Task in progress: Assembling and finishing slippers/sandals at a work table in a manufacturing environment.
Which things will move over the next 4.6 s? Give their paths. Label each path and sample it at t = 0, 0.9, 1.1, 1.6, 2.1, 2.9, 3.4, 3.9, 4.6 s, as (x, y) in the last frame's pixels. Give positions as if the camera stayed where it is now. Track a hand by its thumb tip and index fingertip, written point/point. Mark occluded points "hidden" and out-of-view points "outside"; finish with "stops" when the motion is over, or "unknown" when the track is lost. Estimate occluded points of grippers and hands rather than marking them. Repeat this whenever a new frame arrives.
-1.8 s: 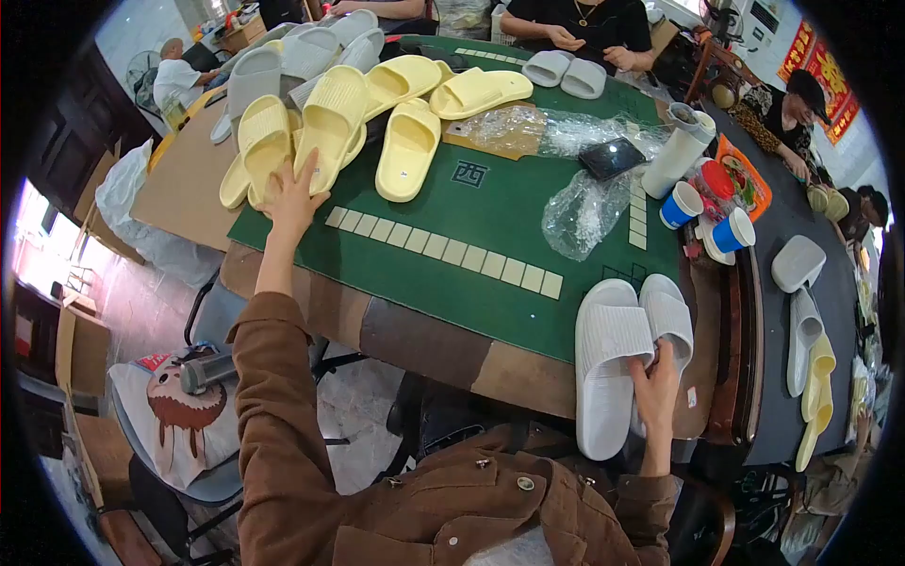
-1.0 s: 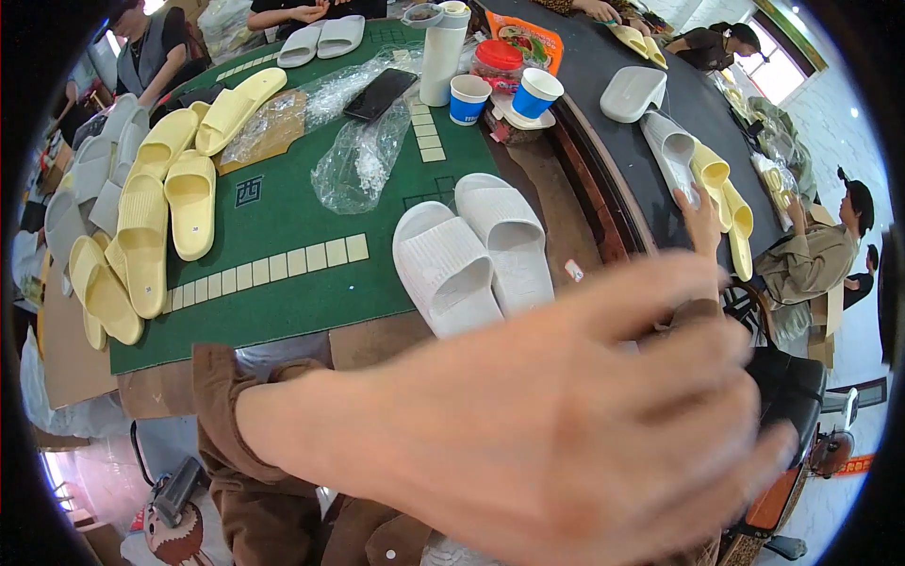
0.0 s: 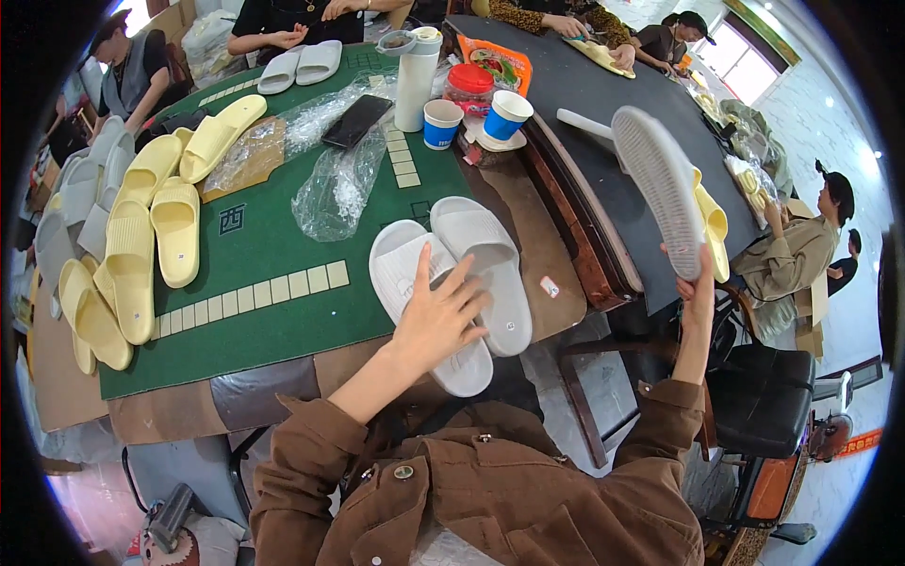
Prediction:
light grey slipper (left foot): (421, 294) (299, 314) (298, 315) (297, 315) (298, 318) (317, 337) (303, 344) stops
light grey slipper with size sticker: (484, 272) (369, 294) (357, 303) (357, 303) (357, 303) (389, 311) (367, 316) stops
light grey slipper with size sticker: (660, 191) (451, 279) (451, 279) (451, 279) (457, 268) (537, 253) (509, 259) stops
light grey slipper (left foot): (591, 127) (534, 201) (478, 230) (385, 311) (398, 304) (469, 288) stops
thin clear plastic tie: hidden hidden hidden hidden hidden hidden (421, 351) (436, 367) hidden
left hand: (482, 332)/(485, 298) (353, 328)/(342, 309) (352, 325)/(344, 308) (346, 334)/(347, 320) (354, 332)/(343, 289) (381, 333)/(366, 299) (435, 389)/(450, 388) (236, 411)/(300, 427) (342, 352)/(327, 337)
right hand: (702, 244)/(681, 239) (630, 268)/(576, 254) (527, 317)/(509, 286) (449, 338)/(453, 306) (441, 272)/(442, 211) (559, 260)/(563, 230) (470, 309)/(429, 290) (551, 267)/(537, 241) (388, 328)/(382, 304)

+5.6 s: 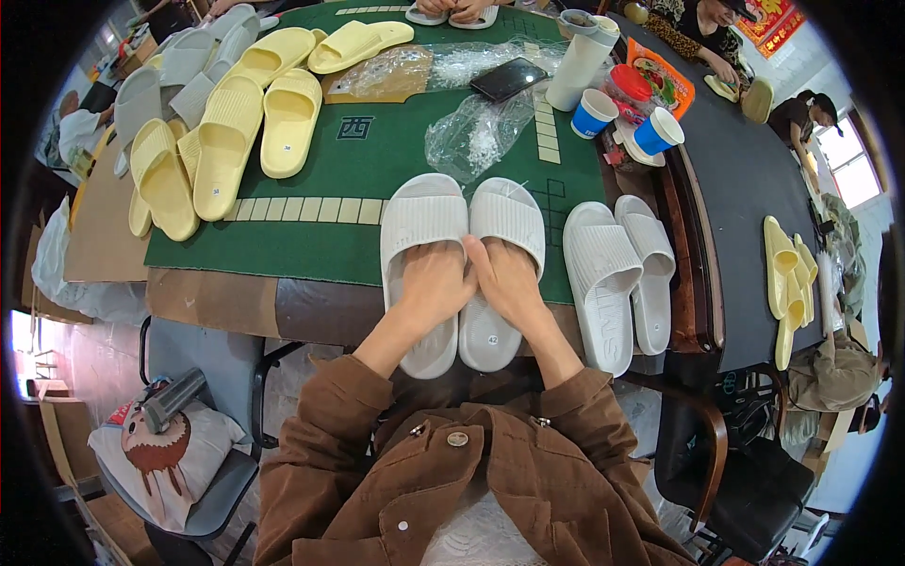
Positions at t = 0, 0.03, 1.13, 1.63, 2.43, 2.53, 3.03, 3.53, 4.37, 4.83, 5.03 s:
light grey slipper (left foot): (424, 269) (425, 269) (423, 280) (427, 280) (424, 281) (422, 281) (424, 289) stops
thin clear plastic tie: hidden hidden hidden hidden hidden hidden (470, 195) (480, 181) (452, 179) (463, 169) (461, 172)
left hand: (478, 262)/(455, 249) (478, 263)/(454, 250) (476, 267)/(448, 212) (478, 266)/(449, 205) (481, 259)/(449, 220) (483, 264)/(450, 227) (439, 196)/(444, 190) (463, 203)/(459, 198) (441, 166)/(438, 165) (457, 178)/(453, 154) (453, 175)/(450, 168)
right hand: (466, 244)/(479, 249) (466, 246)/(479, 250) (475, 279)/(486, 272) (501, 192)/(493, 178) (457, 190)/(457, 190) (460, 186)/(462, 188) (515, 155)/(506, 160) (503, 159)/(493, 153) (479, 174)/(470, 177) stops

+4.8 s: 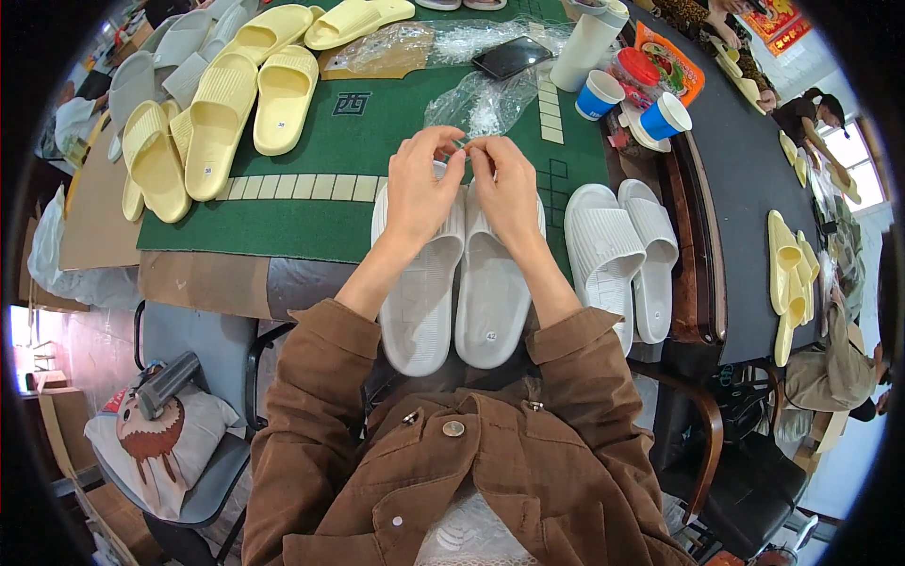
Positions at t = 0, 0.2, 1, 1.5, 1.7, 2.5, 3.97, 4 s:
left hand: (457, 155)/(454, 130) (453, 152)/(451, 144) (447, 162)/(443, 161) (450, 158)/(450, 157) (451, 157)/(450, 157) (444, 155)/(444, 151) (467, 165)/(472, 130) (467, 164)/(471, 130)
right hand: (476, 152)/(473, 150) (474, 156)/(473, 156) (464, 170)/(468, 174) (473, 158)/(473, 164) (471, 159)/(471, 163) (484, 149)/(479, 152) (472, 154)/(479, 142) (473, 154)/(478, 140)

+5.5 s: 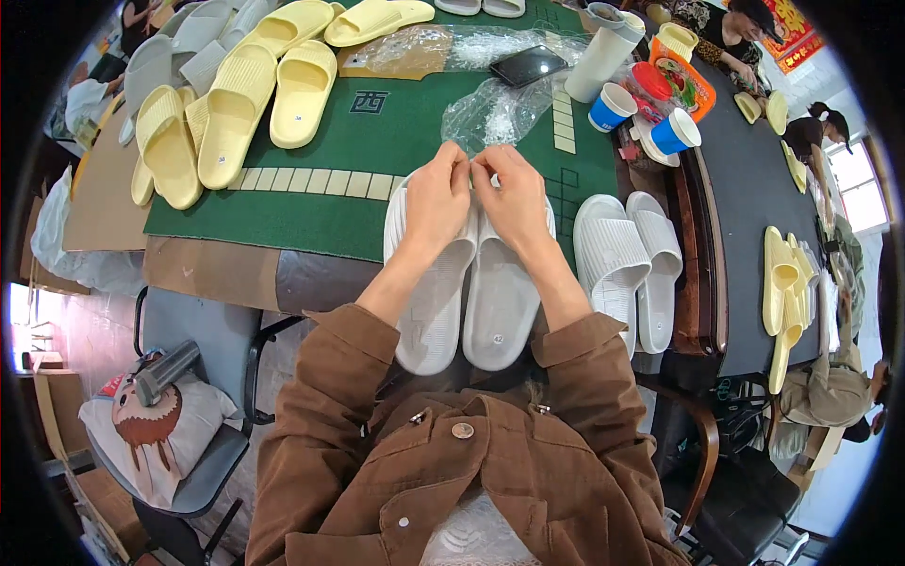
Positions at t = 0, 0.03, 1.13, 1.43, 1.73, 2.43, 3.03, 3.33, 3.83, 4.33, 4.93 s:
light grey slipper (left foot): (430, 272) (430, 272) (430, 272) (430, 272) (430, 272) (430, 272) (426, 262) (430, 260) (406, 245) (304, 197) (163, 112)
light grey slipper with size sticker: (503, 272) (503, 272) (503, 272) (503, 272) (503, 272) (503, 272) (512, 268) (511, 264) (492, 265) (393, 187) (216, 63)
light grey slipper with size sticker: (656, 270) (656, 270) (656, 270) (656, 270) (656, 270) (656, 270) (656, 270) (656, 270) (656, 270) (659, 247) (657, 244)
left hand: (464, 164)/(461, 168) (464, 164)/(462, 168) (462, 164)/(460, 163) (468, 162)/(460, 134) (485, 178)/(487, 160) (481, 212)/(493, 190) (484, 312)/(493, 265) (484, 302)/(486, 255) (460, 279)/(470, 239) (356, 212)/(353, 171) (187, 83)/(192, 62)
right hand: (480, 165)/(481, 162) (479, 166)/(480, 163) (499, 165)/(494, 155) (527, 160)/(528, 132) (525, 142)/(556, 112) (596, 119)/(576, 111) (801, 251)/(803, 223) (779, 299)/(786, 274) (679, 296)/(686, 285) (638, 285)/(653, 272) (634, 285)/(648, 274)

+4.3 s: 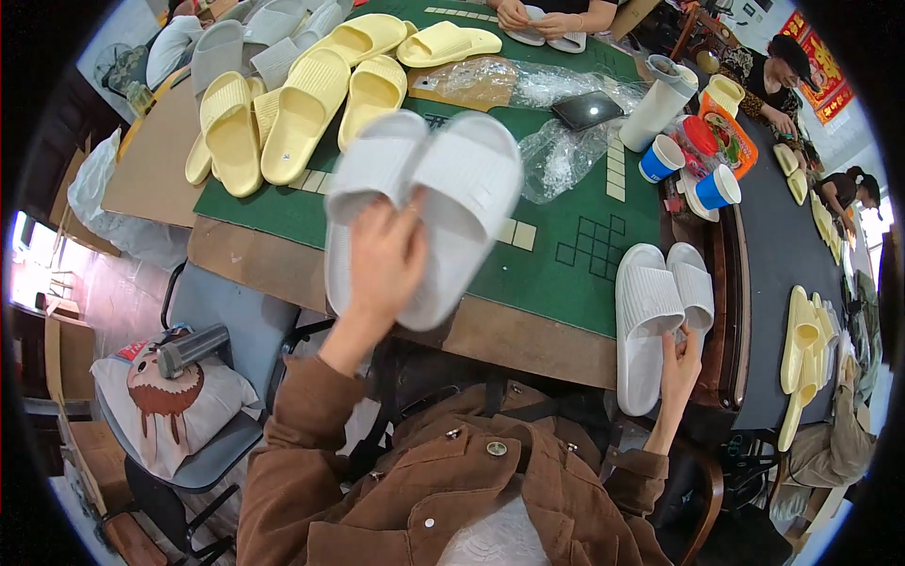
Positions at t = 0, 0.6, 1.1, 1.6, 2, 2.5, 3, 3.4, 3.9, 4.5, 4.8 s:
light grey slipper (left foot): (371, 209) (230, 98) (237, 107) (264, 141) stops
light grey slipper with size sticker: (458, 215) (288, 61) (302, 70) (333, 89) stops
light grey slipper with size sticker: (692, 300) (691, 296) (684, 304) (577, 290) (575, 300) (580, 301) (580, 301) (580, 301) (575, 301) (571, 306) (569, 314)
light grey slipper (left foot): (646, 325) (644, 325) (630, 323) (517, 327) (507, 293) (511, 289) (511, 289) (511, 289) (504, 288) (497, 292) (494, 300)
thin clear plastic tie: hidden hidden hidden hidden (534, 296) (533, 311) (410, 237) (522, 315) hidden hidden hidden
left hand: (417, 232)/(420, 193) (257, 75)/(263, 55) (285, 89)/(285, 79) (517, 292)/(526, 245) (526, 272)/(536, 231) (523, 316)/(537, 310) (407, 246)/(405, 220) (495, 325)/(505, 311) (549, 318)/(518, 260) (549, 319)/(525, 266) (541, 323)/(522, 267)
right hand: (668, 335)/(682, 323) (664, 334)/(678, 325) (656, 316)/(665, 316) (541, 307)/(558, 301) (561, 316)/(553, 288) (537, 332)/(546, 313) (617, 389)/(608, 372) (574, 346)/(567, 325) (555, 298)/(558, 279) (552, 295)/(552, 285) (552, 301)/(550, 299)

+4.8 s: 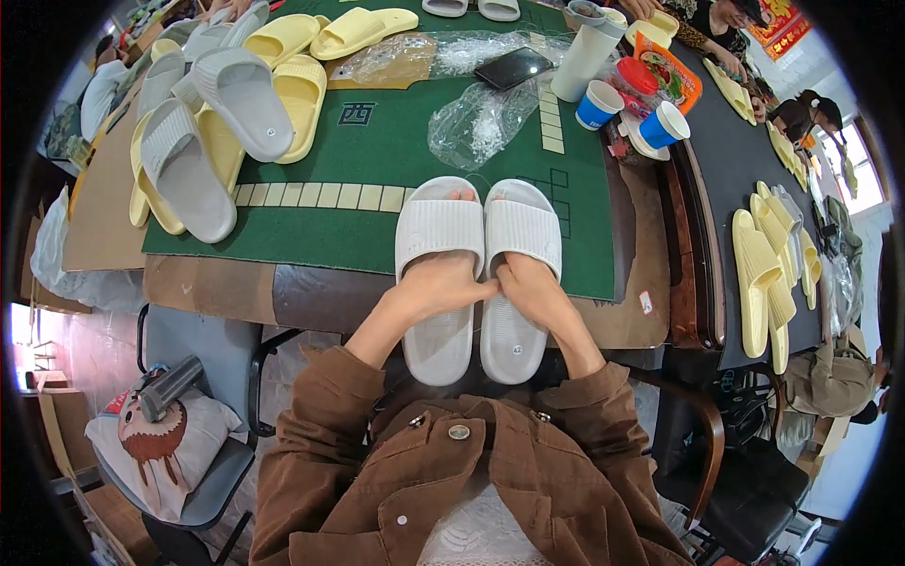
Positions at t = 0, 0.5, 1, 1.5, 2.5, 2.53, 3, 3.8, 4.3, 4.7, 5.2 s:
thin clear plastic tie: hidden (484, 178) (486, 171) (467, 177) (461, 177) (462, 178) (469, 165) (464, 170) (480, 174) (466, 171) (467, 169)
right hand: (502, 267)/(500, 265) (515, 277)/(505, 258) (499, 175)/(501, 171) (467, 171)/(465, 174) (467, 179)/(469, 179) (468, 179)/(469, 179) (476, 169)/(477, 163) (474, 175)/(476, 173) (489, 169)/(490, 170) (474, 178)/(477, 179) (473, 176)/(478, 177)

